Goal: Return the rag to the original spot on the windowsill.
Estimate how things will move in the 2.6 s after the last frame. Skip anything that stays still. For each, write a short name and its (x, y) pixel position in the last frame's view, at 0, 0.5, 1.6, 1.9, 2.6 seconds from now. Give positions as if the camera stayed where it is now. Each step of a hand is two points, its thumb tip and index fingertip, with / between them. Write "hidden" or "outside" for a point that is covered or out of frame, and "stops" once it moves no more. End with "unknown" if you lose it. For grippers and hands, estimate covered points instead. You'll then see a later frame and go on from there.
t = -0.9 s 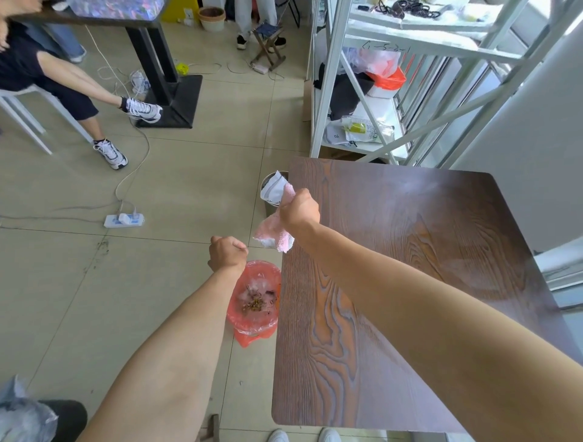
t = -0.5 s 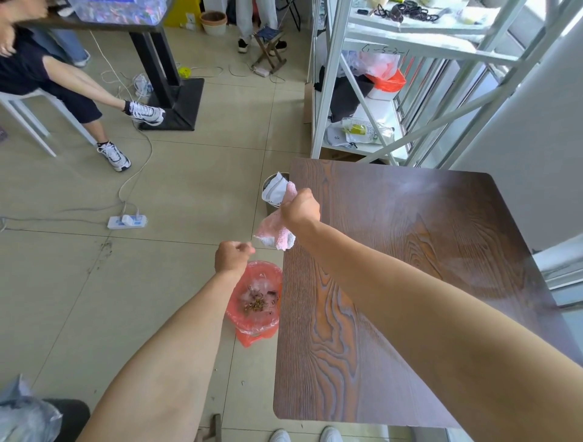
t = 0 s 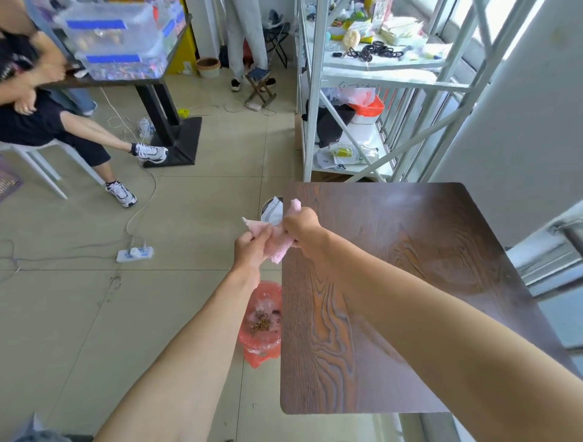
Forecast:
pink cleaning rag: (276, 235) (395, 228) outside outside outside
left hand: (272, 227)/(275, 232) (382, 208)/(388, 198) outside outside outside
right hand: (284, 214)/(284, 220) (443, 195)/(422, 213) outside outside outside

